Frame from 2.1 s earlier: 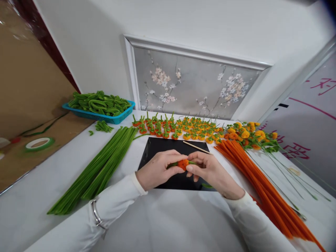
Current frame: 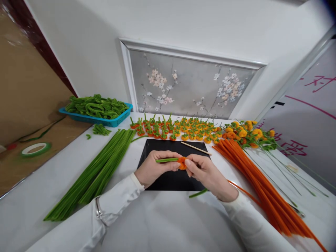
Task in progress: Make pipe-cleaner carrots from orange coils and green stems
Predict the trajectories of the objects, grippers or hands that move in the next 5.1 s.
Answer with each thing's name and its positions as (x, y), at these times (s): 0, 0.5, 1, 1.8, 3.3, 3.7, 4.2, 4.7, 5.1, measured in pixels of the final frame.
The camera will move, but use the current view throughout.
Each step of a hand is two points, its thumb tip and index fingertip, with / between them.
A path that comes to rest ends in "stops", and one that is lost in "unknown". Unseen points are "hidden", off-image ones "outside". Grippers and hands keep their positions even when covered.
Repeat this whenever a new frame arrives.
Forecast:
orange pipe-cleaner coil with green stem: (182, 163) (184, 165) (178, 170) (176, 165) (179, 171) (181, 166) (178, 161) (179, 161) (181, 158)
left hand: (181, 165)/(183, 158) (172, 155)/(176, 150) (183, 167)/(182, 166) (177, 167)/(183, 165) (183, 174)/(183, 172) (183, 168)/(180, 162) (179, 159)/(177, 156) (178, 159)/(177, 155) (180, 157)/(183, 153)
right hand: (185, 160)/(188, 173) (185, 160)/(193, 173) (184, 165)/(184, 172) (189, 164)/(190, 174) (186, 165)/(186, 173) (188, 167)/(192, 179) (185, 168)/(182, 157) (184, 162)/(184, 166) (186, 163)/(184, 167)

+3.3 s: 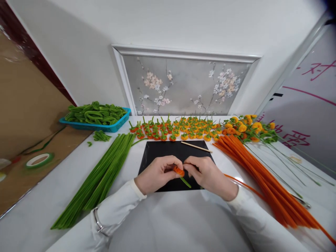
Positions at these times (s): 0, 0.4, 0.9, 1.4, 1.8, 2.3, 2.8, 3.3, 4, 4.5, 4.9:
orange pipe-cleaner coil with green stem: (180, 172) (181, 167) (178, 162) (178, 162) (180, 159) (180, 161) (179, 160) (178, 168) (174, 175) (174, 169) (179, 162)
left hand: (183, 174)/(183, 172) (183, 168)/(180, 163) (178, 159)/(177, 157) (177, 159)/(176, 156) (179, 158)/(182, 153) (183, 164)/(185, 158) (180, 158)/(177, 153) (184, 176)/(184, 177) (178, 186)/(181, 185) (176, 174)/(180, 178) (180, 160)/(183, 156)
right hand: (186, 165)/(187, 173) (189, 167)/(193, 178) (185, 168)/(181, 157) (183, 163)/(184, 166) (186, 163)/(184, 167) (186, 162)/(183, 166) (189, 162)/(185, 163) (181, 171)/(179, 172) (180, 180)/(182, 183) (184, 169)/(181, 173) (187, 161)/(184, 166)

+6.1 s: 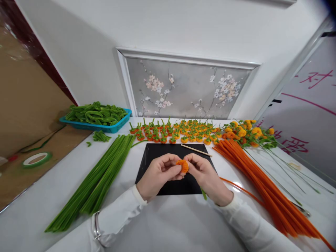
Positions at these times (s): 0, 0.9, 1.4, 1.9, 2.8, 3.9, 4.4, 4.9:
left hand: (182, 165)/(183, 163) (183, 167)/(181, 165) (184, 167)/(181, 170) (181, 167)/(182, 167) (182, 171)/(185, 162) (179, 171)/(186, 169) (182, 171)/(181, 159) (183, 170)/(185, 167)
right hand: (185, 162)/(184, 164) (183, 163)/(184, 164) (183, 166)/(183, 168) (181, 171)/(182, 165) (187, 163)/(187, 157) (185, 170)/(185, 170) (185, 171)/(182, 162) (184, 171)/(181, 166)

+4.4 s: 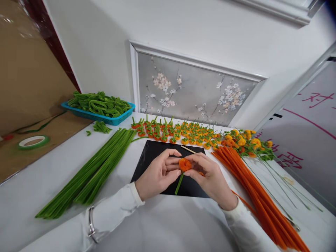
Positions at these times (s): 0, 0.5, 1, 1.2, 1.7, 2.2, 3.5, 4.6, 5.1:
left hand: (183, 171)/(183, 159) (183, 171)/(186, 167) (182, 170)/(186, 170) (182, 167)/(184, 162) (183, 171)/(184, 156) (179, 170)/(188, 161) (184, 171)/(186, 158) (180, 160)/(181, 157) (187, 167)/(188, 165)
right hand: (184, 172)/(183, 162) (184, 171)/(182, 166) (185, 169)/(181, 166) (181, 173)/(181, 157) (190, 162)/(188, 159) (183, 165)/(183, 176) (192, 158)/(193, 171) (186, 166)/(184, 167) (189, 162)/(186, 168)

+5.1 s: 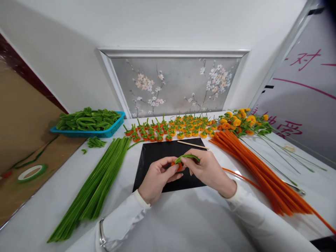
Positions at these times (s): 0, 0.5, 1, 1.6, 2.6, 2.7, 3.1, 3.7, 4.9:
orange pipe-cleaner coil with green stem: (179, 163) (178, 170) (173, 171) (176, 171) (176, 181) (175, 182) (175, 173) (176, 183) (175, 170)
left hand: (180, 164)/(183, 160) (179, 168)/(184, 167) (170, 172)/(180, 169) (179, 169)/(186, 164) (180, 180)/(183, 183) (179, 181)/(183, 184) (175, 175)/(185, 174) (181, 183)/(180, 188) (176, 166)/(182, 164)
right hand: (182, 158)/(181, 164) (189, 153)/(183, 151) (175, 175)/(182, 182) (177, 171)/(181, 171) (180, 171)/(178, 178) (181, 171)/(177, 179) (178, 169)/(187, 179) (181, 176)/(183, 182) (182, 174)/(180, 178)

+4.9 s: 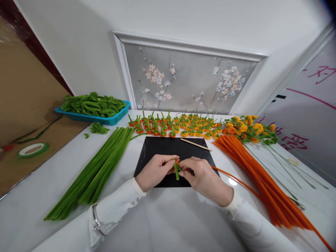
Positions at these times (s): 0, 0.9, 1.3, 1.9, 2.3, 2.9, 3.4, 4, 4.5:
left hand: (179, 162)/(184, 161) (176, 158)/(179, 160) (177, 158)/(179, 161) (180, 162)/(181, 168) (180, 162)/(180, 168) (176, 157)/(180, 161) stops
right hand: (183, 171)/(181, 175) (177, 164)/(178, 168) (178, 163)/(179, 164) (181, 163)/(181, 167) (183, 166)/(179, 167) (185, 160)/(183, 163) (182, 162)/(182, 171) (186, 159)/(182, 164) (185, 161)/(183, 165)

